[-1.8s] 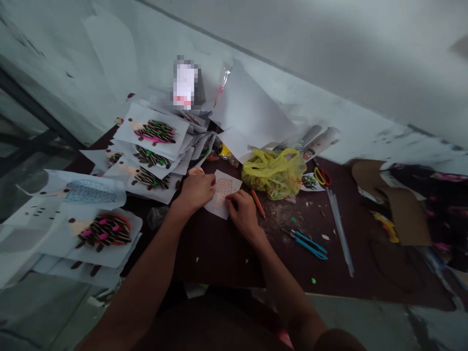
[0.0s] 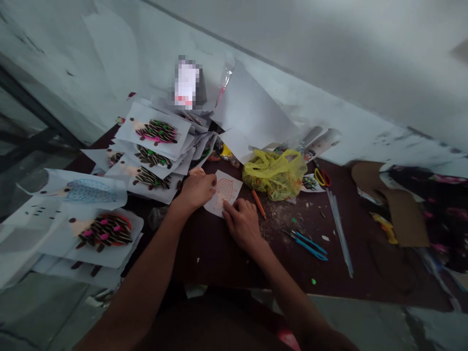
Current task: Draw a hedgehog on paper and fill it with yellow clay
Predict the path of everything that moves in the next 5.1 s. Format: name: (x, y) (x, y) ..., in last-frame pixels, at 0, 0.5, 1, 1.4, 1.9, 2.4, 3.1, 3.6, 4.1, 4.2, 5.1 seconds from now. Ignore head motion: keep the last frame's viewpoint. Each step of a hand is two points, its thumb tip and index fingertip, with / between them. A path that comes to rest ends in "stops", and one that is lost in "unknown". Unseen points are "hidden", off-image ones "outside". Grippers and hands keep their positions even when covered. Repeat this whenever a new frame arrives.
right hand: (224, 211)/(223, 204) (220, 208)/(221, 198) (223, 210)/(223, 199) (223, 212)/(223, 200) (225, 212)/(224, 204) (221, 210)/(221, 199) (223, 215)/(221, 207) (221, 211)/(222, 202) (216, 218)/(215, 208) (215, 218)/(214, 209) (223, 212)/(213, 209)

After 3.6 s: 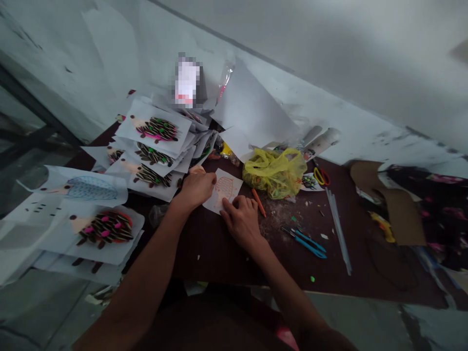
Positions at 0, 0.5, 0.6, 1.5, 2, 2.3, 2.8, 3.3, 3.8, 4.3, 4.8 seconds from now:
right hand: (221, 209)/(222, 200) (216, 216)/(215, 206) (216, 216)/(214, 207) (223, 210)/(213, 207) (222, 212)/(213, 204) (225, 212)/(216, 202) (217, 216)/(216, 206) (217, 217)/(215, 208) (215, 217)/(214, 207) (218, 217)/(215, 208) (218, 208)/(216, 199)

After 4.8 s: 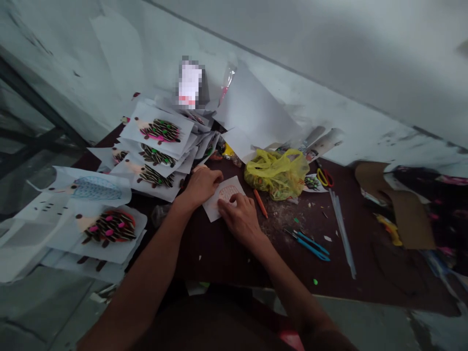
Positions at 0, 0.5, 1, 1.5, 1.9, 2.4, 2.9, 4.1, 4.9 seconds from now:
right hand: (220, 209)/(218, 200) (215, 212)/(214, 204) (230, 201)/(226, 198) (232, 203)/(221, 198) (229, 202)/(219, 198) (230, 207)/(218, 205) (227, 204)/(218, 202) (234, 206)/(221, 209) (227, 211)/(215, 209)

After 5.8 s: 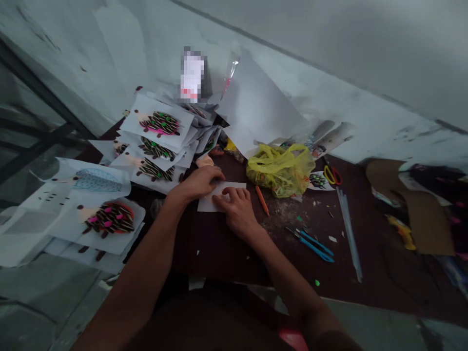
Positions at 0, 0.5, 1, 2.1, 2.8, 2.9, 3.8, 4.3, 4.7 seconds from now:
right hand: (222, 204)/(211, 198) (229, 199)/(218, 195) (233, 203)/(222, 201) (226, 206)/(217, 201) (227, 209)/(220, 199) (224, 212)/(219, 199) (224, 213)/(216, 201) (215, 213)/(212, 204) (211, 214)/(209, 203)

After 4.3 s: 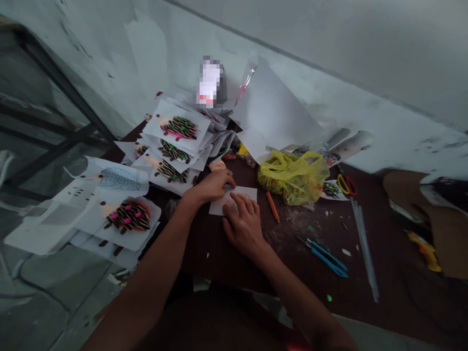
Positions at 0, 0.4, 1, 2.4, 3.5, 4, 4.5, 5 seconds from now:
right hand: (225, 217)/(223, 207) (222, 218)/(220, 206) (226, 217)/(222, 207) (225, 213)/(224, 203) (234, 207)/(232, 201) stops

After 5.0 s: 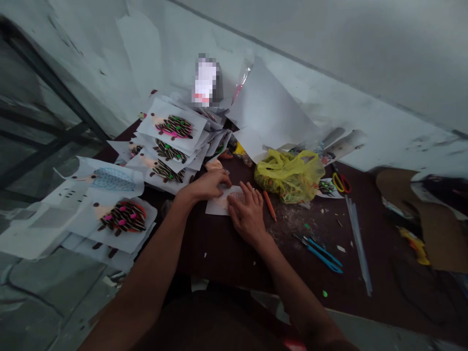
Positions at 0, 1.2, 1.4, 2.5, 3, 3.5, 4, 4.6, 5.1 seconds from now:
left hand: (218, 191)/(229, 189) (218, 191)/(229, 189) (219, 191)/(229, 189) (220, 191)/(230, 189) (219, 191)/(229, 189) (219, 188)/(230, 188) (219, 188)/(229, 188) (218, 180)/(229, 180) (225, 174)/(239, 171)
right hand: (230, 206)/(227, 199) (233, 207)/(228, 201) (232, 207)/(229, 200) (230, 208)/(227, 199) (236, 204)/(232, 198) (227, 214)/(226, 208) (227, 215)/(223, 210) (252, 197)/(246, 189) (247, 200)/(241, 187)

